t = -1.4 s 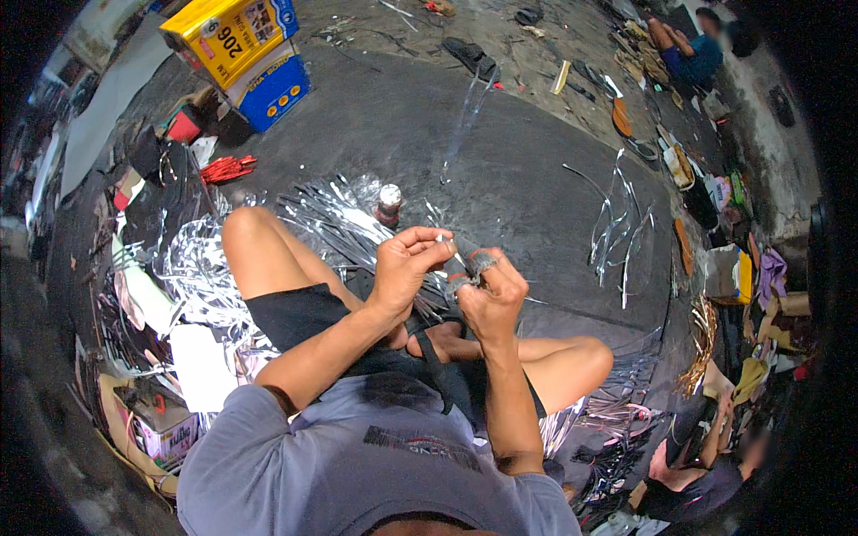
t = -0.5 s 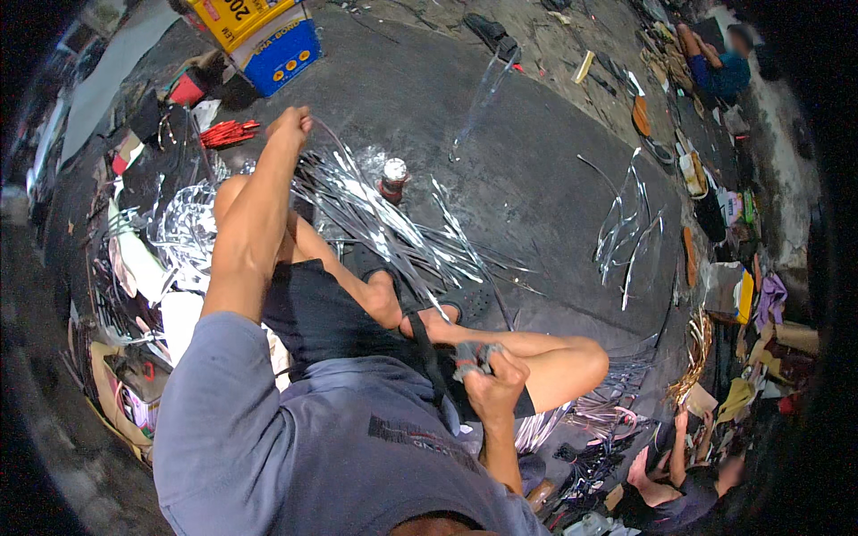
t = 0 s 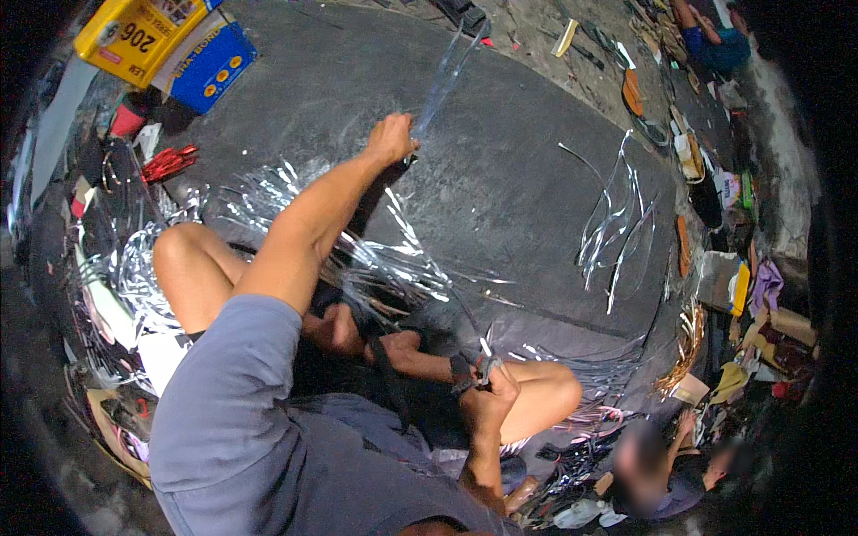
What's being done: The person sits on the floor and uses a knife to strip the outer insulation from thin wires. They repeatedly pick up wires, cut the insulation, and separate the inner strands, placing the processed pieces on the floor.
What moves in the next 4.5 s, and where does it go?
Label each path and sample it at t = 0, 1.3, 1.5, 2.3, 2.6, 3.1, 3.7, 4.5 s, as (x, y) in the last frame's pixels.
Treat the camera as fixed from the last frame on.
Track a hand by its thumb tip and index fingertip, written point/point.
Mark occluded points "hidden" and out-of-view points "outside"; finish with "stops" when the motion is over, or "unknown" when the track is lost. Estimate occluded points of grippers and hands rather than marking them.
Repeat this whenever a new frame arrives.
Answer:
thin silver strip: (437, 80) (518, 334) (213, 381) outside (237, 535) (179, 501) (317, 298) hidden
thin silver strip: (454, 75) (507, 235) (544, 243) (513, 241) (513, 241) (513, 241) (513, 241) (528, 209)
left hand: (411, 143)/(406, 127) (477, 191)/(476, 192) (320, 78)/(327, 75) (357, 308)/(359, 292) (321, 356)/(330, 327) (148, 226)/(166, 211) (246, 168)/(243, 174) (367, 234)/(368, 223)
right hand: (468, 369)/(475, 366) (568, 219)/(573, 192) (593, 221)/(624, 210) (387, 361)/(394, 345) (365, 379)/(371, 373) (360, 430)/(376, 421) (493, 435)/(495, 426) (458, 203)/(460, 191)

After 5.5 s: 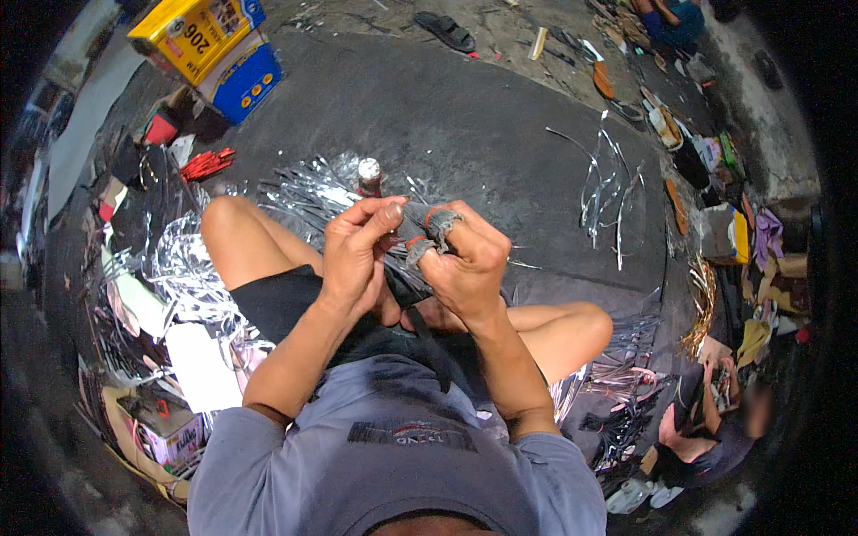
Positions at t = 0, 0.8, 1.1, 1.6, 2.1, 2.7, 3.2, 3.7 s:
thin silver strip: (406, 221) (370, 247) hidden hidden hidden hidden hidden hidden
thin silver strip: hidden hidden hidden (597, 196) (452, 190) (449, 174) (406, 171) (399, 134)
left hand: (394, 208)/(399, 199) (272, 156)/(269, 162) (290, 174)/(269, 176) (324, 165)/(318, 150) (441, 197)/(434, 179) (449, 104)/(450, 101) (467, 92)/(466, 77) unknown
right hand: (427, 242)/(426, 219) (497, 345)/(498, 336) (609, 296)/(611, 300) (596, 237)/(603, 245) (473, 201)/(460, 193) (460, 203)/(468, 212) (518, 171)/(530, 139) (421, 201)/(441, 174)

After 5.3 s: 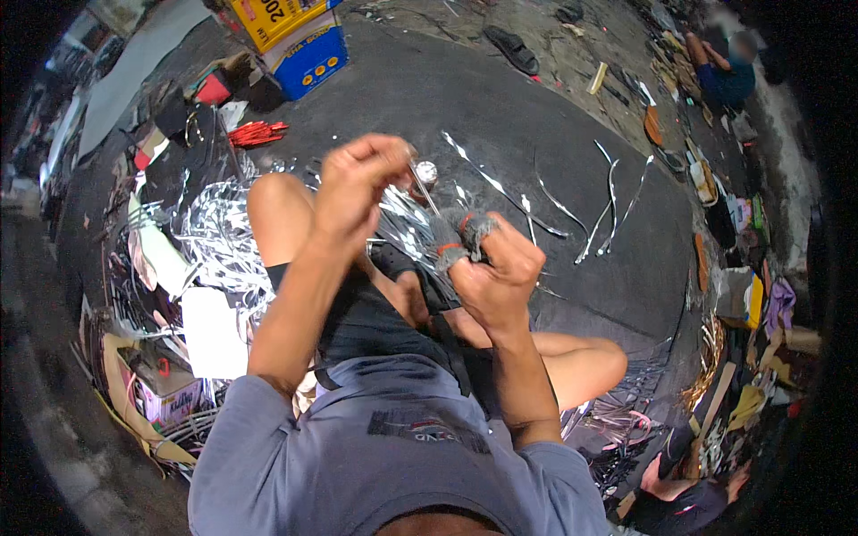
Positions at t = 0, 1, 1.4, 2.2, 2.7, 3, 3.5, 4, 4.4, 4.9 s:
thin silver strip: (429, 201) (389, 246) hidden hidden hidden hidden hidden hidden hidden hidden
thin silver strip: (503, 190) (503, 190) (503, 190) (516, 164) (516, 210) (499, 219) (462, 223) (426, 201) (414, 236) hidden
thin silver strip: (534, 239) (534, 239) (527, 224) (529, 185) (504, 211) (479, 185) stops
left hand: (409, 156)/(412, 154) (325, 152)/(318, 159) (384, 133)/(375, 113) (502, 134)/(499, 145) (465, 164)/(493, 178) (482, 195)/(485, 194) (446, 212)/(451, 207) (389, 143)/(392, 142) (341, 123)/(337, 129) (483, 173)/(485, 156)
right hand: (462, 245)/(466, 231) (511, 358)/(514, 353) (530, 246)/(549, 244) (562, 241)/(557, 233) (553, 254)/(544, 248) (523, 249)/(521, 241) (468, 241)/(473, 232) (460, 257)/(468, 245) (484, 334)/(491, 327) (521, 338)/(525, 321)

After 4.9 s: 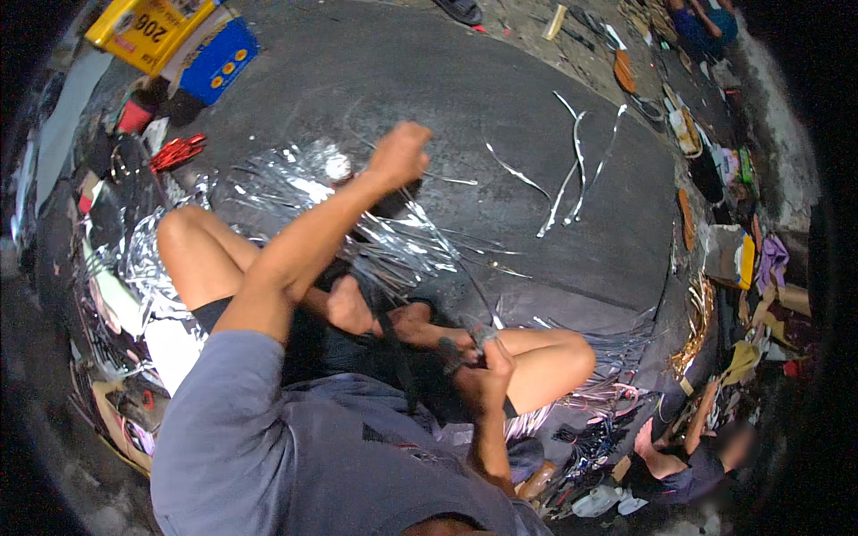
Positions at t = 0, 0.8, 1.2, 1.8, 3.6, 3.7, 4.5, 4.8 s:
thin silver strip: (436, 177) (457, 239) (405, 257) (343, 224) hidden hidden hidden hidden
thin silver strip: (516, 173) (516, 173) (516, 173) (516, 173) (492, 234) (501, 244) (402, 197) (411, 227)
thin silver strip: (563, 192) (563, 192) (563, 192) (563, 192) (529, 222) (544, 221) (404, 232) (408, 260)
left hand: (416, 155)/(417, 135) (458, 254)/(460, 240) (392, 269)/(393, 252) (269, 157)/(274, 161) (476, 243)/(486, 226) (481, 238)/(489, 219) (373, 192)/(381, 189) (346, 199)/(350, 191)
right hand: (466, 354)/(469, 336) (465, 278)/(474, 259) (404, 304)/(412, 291) (381, 325)/(384, 313) (536, 233)/(515, 234) (546, 228)/(525, 231) (462, 216)/(461, 194) (462, 230)/(458, 221)

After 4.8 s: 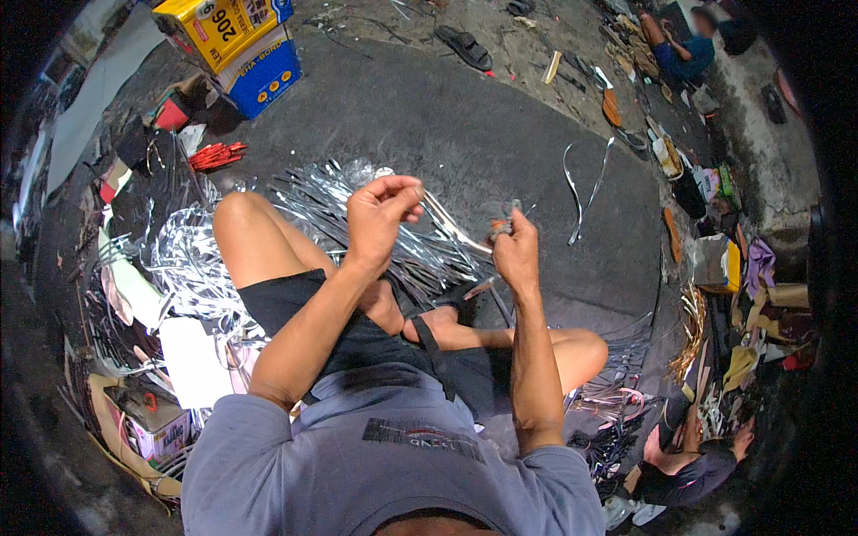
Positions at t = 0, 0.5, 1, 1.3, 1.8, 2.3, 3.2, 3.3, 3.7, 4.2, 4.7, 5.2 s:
thin silver strip: (453, 225) (454, 228) (454, 217) (436, 214) (428, 219) (395, 198) (380, 239) hidden hidden hidden hidden hidden
thin silver strip: (463, 239) (475, 277) (478, 283) (492, 276) (527, 259) (527, 259) (521, 243) (521, 230) (483, 224) (453, 232) (434, 227) (385, 219)
left hand: (417, 187)/(418, 183) (417, 190)/(416, 190) (408, 203)/(414, 201) (419, 197)/(421, 194) (420, 205)/(422, 197) (354, 138)/(360, 139) (336, 171)/(316, 162) (363, 183)/(350, 169) (454, 231)/(453, 231) (449, 223)/(447, 213) (429, 216)/(431, 213) (312, 127)/(311, 132)
right hand: (495, 226)/(491, 220) (487, 217)/(479, 211) (495, 214)/(486, 208) (460, 220)/(458, 216) (445, 238)/(453, 224) (433, 259)/(441, 243) (510, 253)/(523, 245) (501, 245)/(514, 239) (498, 245)/(495, 242) (458, 251)/(460, 234) (453, 249)/(459, 243) (463, 310)/(467, 301)

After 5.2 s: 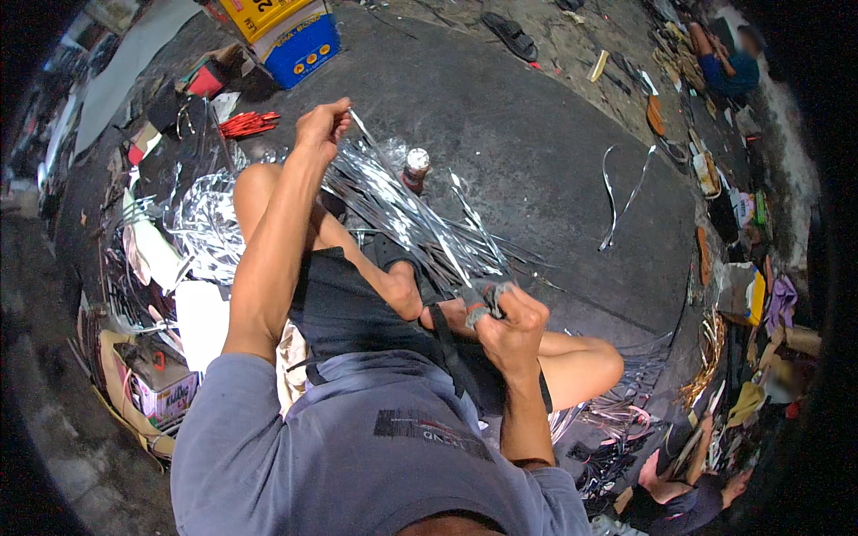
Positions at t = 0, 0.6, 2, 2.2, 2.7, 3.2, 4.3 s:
thin silver strip: (413, 201) (407, 217) hidden hidden hidden hidden hidden
thin silver strip: (634, 193) (634, 193) (573, 182) (456, 212) (482, 204) (466, 213) (417, 250)
thin silver strip: (610, 194) (610, 194) (613, 196) (612, 200) (607, 214) stops
left hand: (346, 102)/(345, 106) (351, 139)/(316, 143) (506, 232)/(499, 236) (513, 219)/(528, 213) (471, 192)/(475, 183) (464, 203)/(467, 197) (338, 153)/(332, 162)
right hand: (483, 305)/(488, 297) (595, 286)/(602, 282) (649, 196)/(641, 182) (566, 194)/(567, 183) (509, 222)/(509, 200) (489, 235)/(496, 227) (568, 386)/(572, 378)

